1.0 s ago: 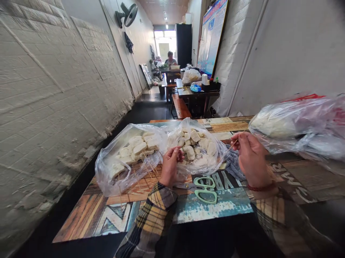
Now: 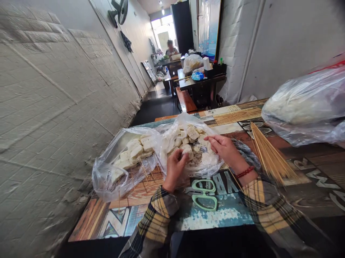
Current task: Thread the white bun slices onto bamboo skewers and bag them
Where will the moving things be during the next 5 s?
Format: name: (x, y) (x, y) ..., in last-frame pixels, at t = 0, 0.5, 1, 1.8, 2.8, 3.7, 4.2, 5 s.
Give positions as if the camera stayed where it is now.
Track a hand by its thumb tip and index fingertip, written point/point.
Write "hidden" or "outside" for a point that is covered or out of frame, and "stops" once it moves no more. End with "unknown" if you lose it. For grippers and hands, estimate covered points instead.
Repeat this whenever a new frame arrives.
bamboo skewer: (229, 159) (226, 174) (225, 171) hidden (194, 154) (187, 163) stops
white bun slice: (187, 150) (187, 150) (188, 153) (184, 153) (180, 151) (173, 150) (173, 150) (176, 150)
left hand: (189, 154)/(189, 157) (174, 158)/(181, 150) (184, 154)/(186, 149) (180, 153)/(183, 149) (178, 153)/(176, 148) (169, 150)/(168, 148) (169, 151)/(167, 148) (172, 152)/(171, 148)
right hand: (209, 139)/(203, 141) (208, 157)/(206, 156) (204, 157)/(204, 156) (202, 144)/(196, 144) (196, 153)/(190, 151) (191, 168)/(182, 162) stops

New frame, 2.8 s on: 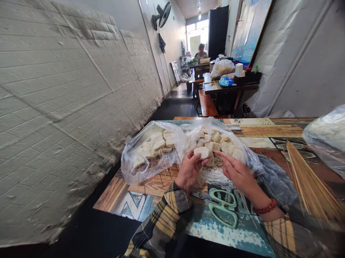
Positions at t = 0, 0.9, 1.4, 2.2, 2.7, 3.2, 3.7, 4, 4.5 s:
bamboo skewer: (218, 158) (208, 166) (208, 166) (207, 163) (209, 163) (211, 166) (213, 168) (213, 169) (215, 171)
white bun slice: (202, 153) (194, 149) (195, 149) (198, 150) (202, 151) (202, 156) (209, 158) (210, 159) (213, 160)
left hand: (202, 153)/(199, 148) (193, 149)/(191, 146) (193, 149)/(191, 146) (197, 151)/(195, 147) (197, 152)/(198, 147) (196, 152)/(198, 148) (199, 155)/(202, 151) (201, 157)/(203, 151) (202, 157)/(206, 153)
right hand: (222, 159)/(214, 155) (214, 172)/(204, 164) (213, 173)/(203, 166) (213, 171)/(204, 165) (214, 171)/(205, 164) unknown

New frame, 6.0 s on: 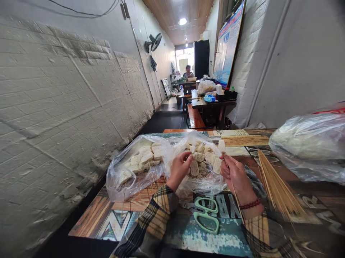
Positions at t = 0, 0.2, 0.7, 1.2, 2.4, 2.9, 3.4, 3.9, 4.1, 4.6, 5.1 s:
bamboo skewer: (231, 179) (231, 180) (233, 182) (216, 169) (199, 180) (199, 180) (200, 179) (199, 179) (199, 179) (201, 179) (202, 180)
white bun slice: (222, 146) (221, 146) (222, 146) (206, 156) (192, 172) (193, 172) (195, 171) (194, 171) (194, 172) (197, 170) (200, 171)
white bun slice: hidden hidden (195, 149) (186, 155) (181, 158) (182, 159) (186, 160) (185, 161) (186, 162) (185, 161) (187, 163)
left hand: (193, 156)/(193, 154) (197, 155)/(198, 151) (199, 158)/(200, 159) (190, 158)/(186, 151) (181, 157)/(179, 157) (182, 158)/(179, 158) (185, 159)/(183, 159) (179, 157)/(181, 153) (181, 158)/(185, 155) (178, 160)/(182, 155) (181, 161)/(184, 157)
right hand: (224, 155)/(220, 159) (224, 155)/(221, 160) (226, 155)/(220, 159) (212, 164)/(207, 170) (196, 180)/(194, 187) (197, 180)/(195, 186) (199, 180)/(196, 184) (198, 180)/(196, 184) (197, 181)/(196, 184) (201, 184)/(199, 184) (202, 185)/(201, 184)

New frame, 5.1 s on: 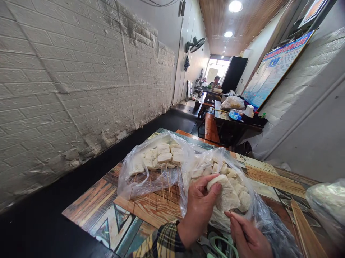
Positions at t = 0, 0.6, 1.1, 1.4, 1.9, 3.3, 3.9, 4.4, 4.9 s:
bamboo skewer: (231, 213) (236, 218) (238, 220) (239, 221) (240, 223) (236, 212) (272, 204) (265, 204) (265, 204)
white bun slice: (229, 200) (235, 206) (237, 208) (238, 210) (239, 210) (227, 197) (270, 188) (263, 189) (262, 189)
white bun slice: (219, 185) (225, 189) (227, 191) (228, 192) (229, 193) (221, 184) (270, 176) (265, 176) (263, 175)
left hand: (221, 184)/(221, 177) (225, 188)/(226, 182) (227, 192)/(228, 185) (229, 192)/(230, 185) (230, 193)/(231, 188) (225, 181)/(223, 177) (215, 174)/(212, 170) (206, 176)/(210, 174) (214, 176)/(210, 173)
right hand: (232, 221)/(225, 216) (234, 222)/(228, 222) (235, 222)/(230, 224) (236, 222)/(231, 230) (236, 222)/(234, 235) (233, 211)/(225, 215) (272, 201)/(261, 200) (269, 202)/(257, 200) (269, 202)/(252, 199)

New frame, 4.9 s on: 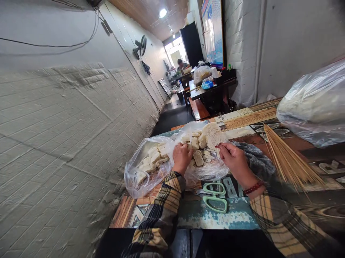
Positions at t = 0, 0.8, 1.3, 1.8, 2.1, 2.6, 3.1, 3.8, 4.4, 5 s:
bamboo skewer: (221, 148) (214, 154) (207, 166) (206, 169) stops
white bun slice: (216, 139) (207, 148) (200, 161) (199, 164) (199, 164) (200, 164) (199, 164) (198, 163) (199, 164) (201, 164)
white bun slice: (212, 130) (199, 140) (192, 157) (191, 158) (192, 158) (192, 158) (193, 157) (191, 157) (193, 158) (195, 159)
white bun slice: (186, 145) (184, 151) (176, 150) (175, 150) (175, 150) (177, 150) (179, 150) (177, 151) (182, 151) (184, 152)
left hand: (192, 150)/(191, 149) (186, 150)/(185, 149) (173, 150)/(179, 148) (173, 151)/(178, 148) (173, 151)/(179, 148) (175, 151)/(180, 148) (178, 151)/(181, 148) (172, 152)/(177, 146) (176, 153)/(179, 148) (177, 154)/(181, 150)
right hand: (219, 146)/(216, 149) (210, 153)/(211, 161) (204, 168)/(208, 177) (203, 171)/(207, 178) (203, 171)/(207, 179) (203, 171)/(207, 178) (202, 171)/(205, 177) (201, 169)/(206, 178) (201, 170)/(207, 178) (203, 170)/(210, 180)

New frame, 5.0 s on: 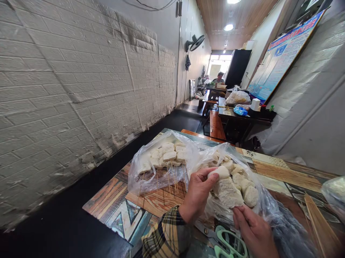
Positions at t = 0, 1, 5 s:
bamboo skewer: (236, 209) (235, 202) (158, 167)
white bun slice: (231, 198) (228, 191) (157, 153)
white bun slice: (224, 186) (220, 182) (156, 149)
white bun slice: (220, 173) (215, 169) (154, 145)
left hand: (219, 174)/(221, 169) (214, 170)/(216, 165) unknown
right hand: (234, 209)/(236, 226) (236, 206)/(231, 203) (225, 180)/(220, 179)

